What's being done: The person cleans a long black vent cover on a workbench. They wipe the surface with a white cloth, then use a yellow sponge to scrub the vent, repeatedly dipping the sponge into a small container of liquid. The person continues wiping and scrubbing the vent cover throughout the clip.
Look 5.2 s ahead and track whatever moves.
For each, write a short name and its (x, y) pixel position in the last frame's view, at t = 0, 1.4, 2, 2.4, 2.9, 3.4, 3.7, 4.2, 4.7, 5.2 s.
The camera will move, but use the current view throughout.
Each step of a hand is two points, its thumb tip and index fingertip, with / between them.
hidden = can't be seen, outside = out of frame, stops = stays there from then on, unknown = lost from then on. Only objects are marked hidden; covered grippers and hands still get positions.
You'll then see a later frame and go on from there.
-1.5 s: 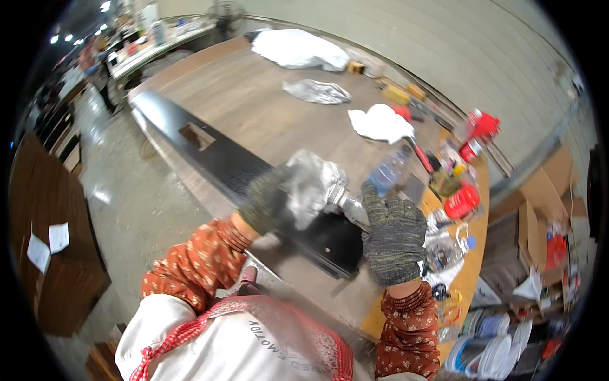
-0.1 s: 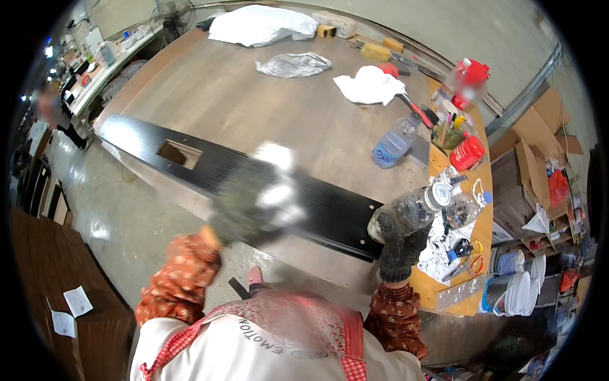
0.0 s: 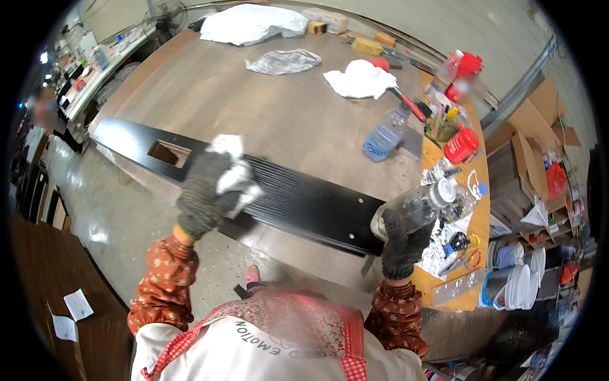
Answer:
crumpled white wiping cloth: (234, 173) (174, 159) (145, 134) (143, 122) (98, 125) (125, 121) (182, 133) (334, 177) (328, 148) (403, 184)
clear bottle with white cap: (413, 207) (324, 145) (290, 139) (293, 141) (343, 171) (322, 158) (369, 170) (453, 196) (432, 182) (432, 182)
yellow sponge with dark abrasive face: hidden hidden hidden hidden hidden hidden hidden (402, 215) (402, 215) (417, 210)
left hand: (246, 197)/(240, 161) (181, 181)/(175, 157) (143, 153)/(137, 133) (141, 140)/(137, 125) (101, 136)/(96, 124) (121, 130)/(126, 115) (178, 156)/(187, 129) (319, 187)/(337, 165) (331, 151)/(343, 132) (377, 195)/(397, 168)
right hand: (385, 213)/(420, 197) (295, 170)/(331, 139) (265, 152)/(296, 135) (276, 153)/(302, 135) (337, 172)/(354, 165) (313, 161)/(323, 145) (336, 163)/(388, 171) (428, 186)/(463, 191) (400, 215)/(418, 204) (402, 215)/(413, 205)

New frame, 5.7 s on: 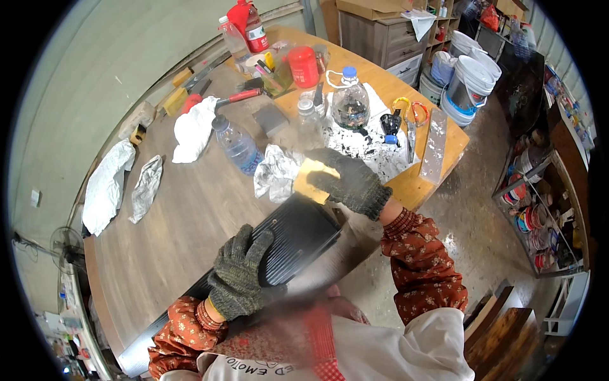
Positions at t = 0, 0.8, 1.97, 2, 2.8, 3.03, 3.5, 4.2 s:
crumpled white wiping cloth: (276, 172) (301, 168) (164, 333) (164, 335) outside outside (171, 379) (167, 379)
yellow sponge with dark abrasive face: (315, 180) (363, 211) (299, 194) (292, 193) (136, 320) (183, 285) (191, 283) (140, 327)
long black vent cover panel: (249, 270) (254, 267) (213, 303) (212, 304) (222, 309) (220, 318) (215, 316) (197, 328)
left hand: (279, 288)/(268, 233) (286, 182)/(299, 159) (197, 321)/(177, 301) (198, 323)/(177, 303) (158, 373)/(143, 364) (159, 374)/(145, 365) stops
right hand: (315, 179)/(312, 157) (353, 220)/(352, 183) (317, 191)/(315, 155) (309, 189)/(307, 153) (163, 318)/(148, 295) (198, 274)/(198, 244) (216, 284)/(205, 250) (165, 323)/(156, 311)

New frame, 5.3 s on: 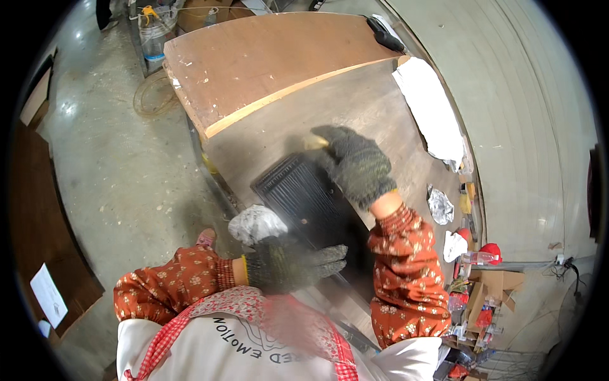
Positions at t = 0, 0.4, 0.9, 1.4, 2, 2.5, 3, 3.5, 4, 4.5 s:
crumpled white wiping cloth: (255, 225) (263, 229) (243, 217) (283, 146) (321, 140) (319, 167) (308, 156) (305, 146) (339, 183) (318, 164)
yellow sponge with dark abrasive face: (312, 143) (283, 179) (258, 202) (401, 255) (391, 253) (267, 207) (391, 331) (408, 344) (378, 314) (268, 201)
long black vent cover panel: (343, 229) (299, 180) (368, 267) (364, 261) (362, 262) (375, 279) (376, 288) (374, 277) (373, 280) (372, 284)
left hand: (311, 281)/(337, 261) (307, 281)/(327, 271) (293, 272)/(309, 260) (290, 156)/(304, 118) (325, 152)/(338, 122) (321, 163)/(342, 144) (304, 163)/(329, 146) (303, 147)/(331, 139) (336, 184)/(354, 176) (319, 175)/(334, 164)
right hand: (316, 157)/(316, 134) (285, 213)/(291, 167) (262, 244)/(274, 198) (391, 258)/(396, 252) (387, 253)/(392, 250) (275, 230)/(291, 208) (381, 327)/(395, 323) (398, 339)/(410, 339) (372, 320)/(387, 312) (262, 227)/(286, 209)

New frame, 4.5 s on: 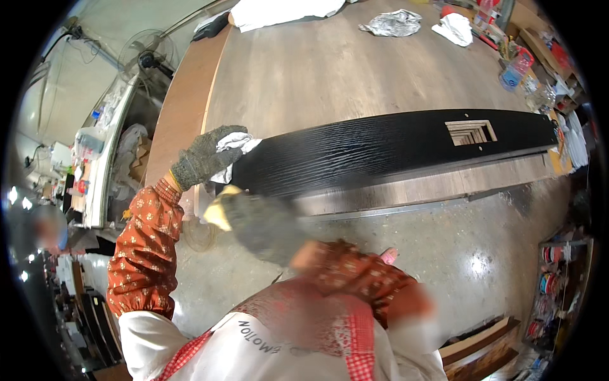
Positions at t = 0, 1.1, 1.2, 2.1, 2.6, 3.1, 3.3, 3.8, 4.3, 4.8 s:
crumpled white wiping cloth: (232, 150) (436, 120) (435, 121) (451, 121) (490, 132) (487, 133) (491, 139) (489, 133) (502, 129) (493, 135)
yellow sponge with dark abrasive face: (221, 209) (480, 153) (518, 143) (522, 149) (548, 148) (559, 144) (561, 151) (545, 151) (542, 146) (566, 145)
long black vent cover panel: (404, 143) (464, 131) (462, 128) (474, 137) (496, 134) (491, 137) (493, 140) (491, 138) (504, 125) (498, 136)
left hand: (240, 153)/(244, 133) (440, 133)/(445, 110) (438, 135)/(444, 112) (451, 131)/(456, 108) (487, 161)/(496, 123) (484, 162)/(492, 125) (486, 161)/(497, 129) (484, 156)/(494, 124) (500, 155)/(505, 124) (492, 156)/(495, 125)
right hand: (243, 223)/(237, 197) (489, 164)/(492, 143) (521, 153)/(527, 138) (527, 162)/(528, 142) (550, 155)/(550, 143) (559, 147)/(561, 139) (559, 154)/(563, 144) (544, 162)/(545, 143) (542, 161)/(541, 140) (564, 147)/(565, 140)

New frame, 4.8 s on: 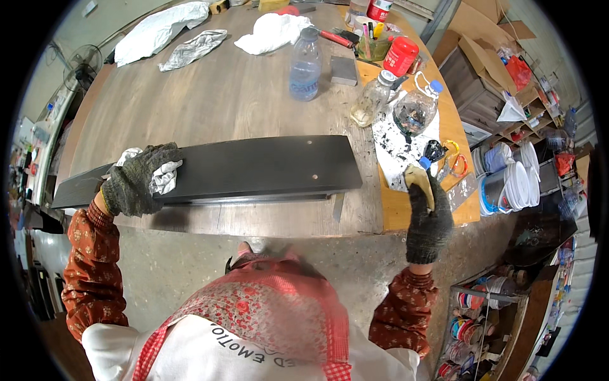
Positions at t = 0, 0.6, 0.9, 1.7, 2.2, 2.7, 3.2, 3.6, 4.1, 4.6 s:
yellow sponge with dark abrasive face: (419, 185) (392, 186) (382, 183) (352, 211) (314, 197) (339, 207) (271, 208) (304, 204) (339, 203) (327, 202)
long black vent cover panel: (200, 172) (197, 172) (203, 171) (205, 175) (202, 183) (206, 191) (206, 190) (209, 187) stops
left hand: (161, 199)/(176, 161) (159, 200)/(174, 161) (165, 206)/(175, 160) (166, 219)/(179, 160) (172, 206)/(183, 164) (169, 201)/(182, 157) (167, 204)/(181, 159) (168, 208)/(181, 161) stops
right hand: (410, 188)/(420, 175) (400, 190)/(391, 178) (382, 186)/(378, 177) (351, 220)/(360, 199) (297, 206)/(332, 182) (321, 200)/(351, 201) (260, 212)/(292, 200) (297, 215)/(311, 200) (339, 215)/(343, 202) (329, 215)/(330, 199)

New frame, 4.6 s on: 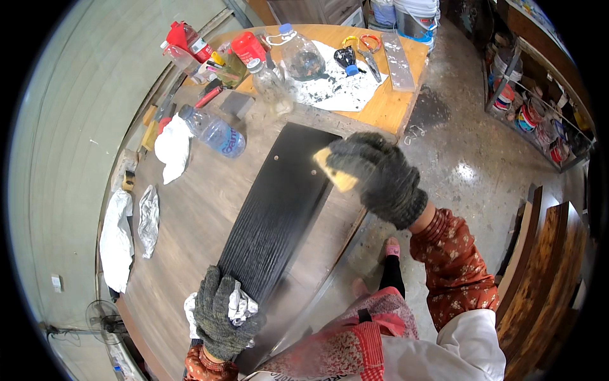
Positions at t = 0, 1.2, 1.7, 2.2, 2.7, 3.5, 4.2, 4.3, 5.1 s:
crumpled white wiping cloth: (237, 306) (241, 300) (204, 245) (208, 240) stops
yellow sponge with dark abrasive face: (334, 169) (285, 282) (375, 194) (420, 157) (402, 170) (313, 198) (325, 160) (322, 165) (261, 285)
long black vent cover panel: (251, 265) (241, 273) (238, 284) (238, 284) (238, 284) (231, 304) (233, 305) (233, 307) (229, 329)
left hand: (261, 319)/(231, 282) (256, 312)/(232, 279) (210, 252)/(189, 228) (389, 181)/(371, 126) (417, 190)/(388, 178) (245, 299)/(219, 295) (239, 306)/(222, 315) (239, 306)/(222, 315) (236, 334)/(220, 335)
right hand: (348, 173)/(332, 164) (300, 291)/(291, 269) (375, 215)/(367, 187) (431, 172)/(407, 144) (417, 177)/(396, 157) (328, 200)/(302, 183) (343, 150)/(314, 159) (339, 158)/(309, 167) (269, 280)/(245, 287)

